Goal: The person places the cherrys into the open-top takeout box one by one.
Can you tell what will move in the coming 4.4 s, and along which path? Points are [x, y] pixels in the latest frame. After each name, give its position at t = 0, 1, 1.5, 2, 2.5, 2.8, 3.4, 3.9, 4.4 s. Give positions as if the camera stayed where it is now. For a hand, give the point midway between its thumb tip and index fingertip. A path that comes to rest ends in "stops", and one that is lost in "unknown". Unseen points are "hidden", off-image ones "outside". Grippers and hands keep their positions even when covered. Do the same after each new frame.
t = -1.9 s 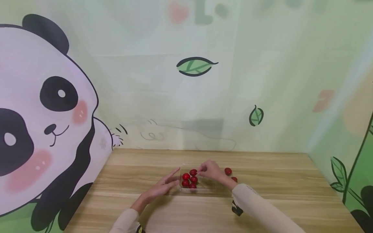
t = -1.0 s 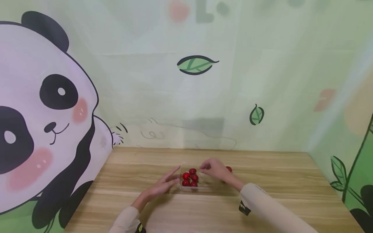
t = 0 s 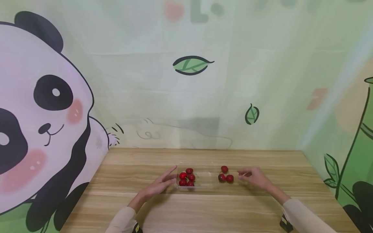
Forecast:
red cherry: [230, 179] [230, 178] [232, 177] [227, 172] [214, 170] [205, 173] [199, 176] [197, 181] [197, 182]
right hand: [232, 170] [229, 176] [230, 174] [226, 169] [214, 167] [206, 168] [200, 172] [198, 176] [198, 176]

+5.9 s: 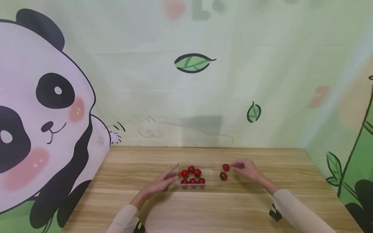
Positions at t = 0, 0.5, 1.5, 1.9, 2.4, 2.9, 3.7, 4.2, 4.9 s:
red cherry: [224, 175] [224, 175] [227, 177] [228, 172] [221, 168] [210, 167] [196, 170] [193, 172] [192, 174]
right hand: [225, 164] [222, 170] [225, 172] [227, 169] [221, 165] [211, 164] [198, 167] [195, 168] [193, 171]

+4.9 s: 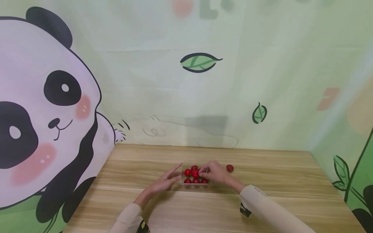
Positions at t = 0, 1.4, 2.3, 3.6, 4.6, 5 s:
red cherry: [230, 168] [230, 168] [227, 171] [227, 172] [227, 167] [220, 164]
right hand: [196, 170] [225, 158] [225, 164] [225, 170] [227, 165] [220, 162]

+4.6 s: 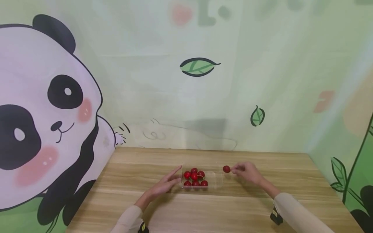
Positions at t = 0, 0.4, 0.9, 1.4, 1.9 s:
red cherry: [227, 169] [219, 166] [208, 169] [208, 176] [208, 178]
right hand: [226, 167] [219, 164] [210, 166] [209, 171] [208, 173]

